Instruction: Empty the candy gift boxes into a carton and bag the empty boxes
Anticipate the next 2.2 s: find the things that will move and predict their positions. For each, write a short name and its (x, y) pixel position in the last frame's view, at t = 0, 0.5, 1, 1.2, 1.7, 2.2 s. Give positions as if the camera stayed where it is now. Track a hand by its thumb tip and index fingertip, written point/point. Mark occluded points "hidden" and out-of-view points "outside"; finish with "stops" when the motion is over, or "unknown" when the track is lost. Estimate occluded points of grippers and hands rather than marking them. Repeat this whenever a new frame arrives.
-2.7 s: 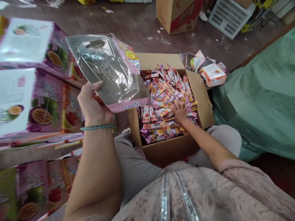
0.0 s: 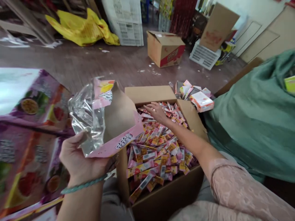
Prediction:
pink and yellow candy gift box: (107, 118) (146, 110) (203, 99) (211, 97) (203, 82) (213, 92)
left hand: (89, 130)/(90, 128) (145, 125)/(138, 118) (154, 122)/(152, 115) (154, 122)/(154, 120) (157, 127)/(154, 126) (163, 129)/(160, 128)
right hand: (145, 110)/(144, 107) (162, 129)/(173, 107) unknown

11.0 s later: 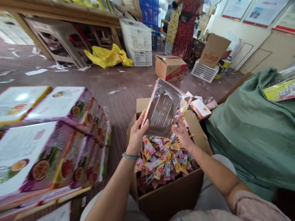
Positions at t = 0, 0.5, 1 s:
pink and yellow candy gift box: (164, 109) (178, 101) (195, 98)
left hand: (149, 121)/(146, 110) (149, 118)/(147, 114) (149, 123)/(146, 123)
right hand: (171, 125)/(170, 121) (175, 106)/(178, 109) (185, 112)/(191, 105)

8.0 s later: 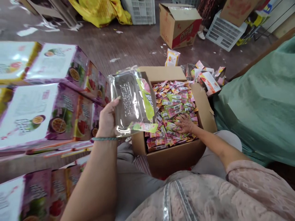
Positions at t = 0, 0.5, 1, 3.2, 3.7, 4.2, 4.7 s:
green and pink candy gift box: hidden (151, 106) (135, 102) (140, 95) (184, 70) (220, 78) (220, 78)
right hand: (176, 132)/(175, 124) (167, 134)/(164, 118) (157, 127)/(153, 115) (168, 99)/(165, 91) (190, 78)/(199, 68) (178, 105)/(179, 87) (168, 100)/(170, 89)

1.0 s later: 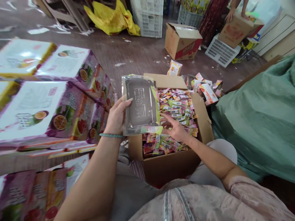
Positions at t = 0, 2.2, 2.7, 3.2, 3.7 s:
green and pink candy gift box: (141, 106) (146, 99) (187, 80) (218, 89) (218, 89)
left hand: (134, 102)/(132, 96) (140, 100)/(137, 98) (155, 98)/(149, 97) (155, 111)/(138, 104) (160, 104)/(151, 92)
right hand: (159, 131)/(155, 119) (171, 105)/(168, 97) (192, 88)/(200, 80) (178, 111)/(181, 95) (169, 106)/(171, 96)

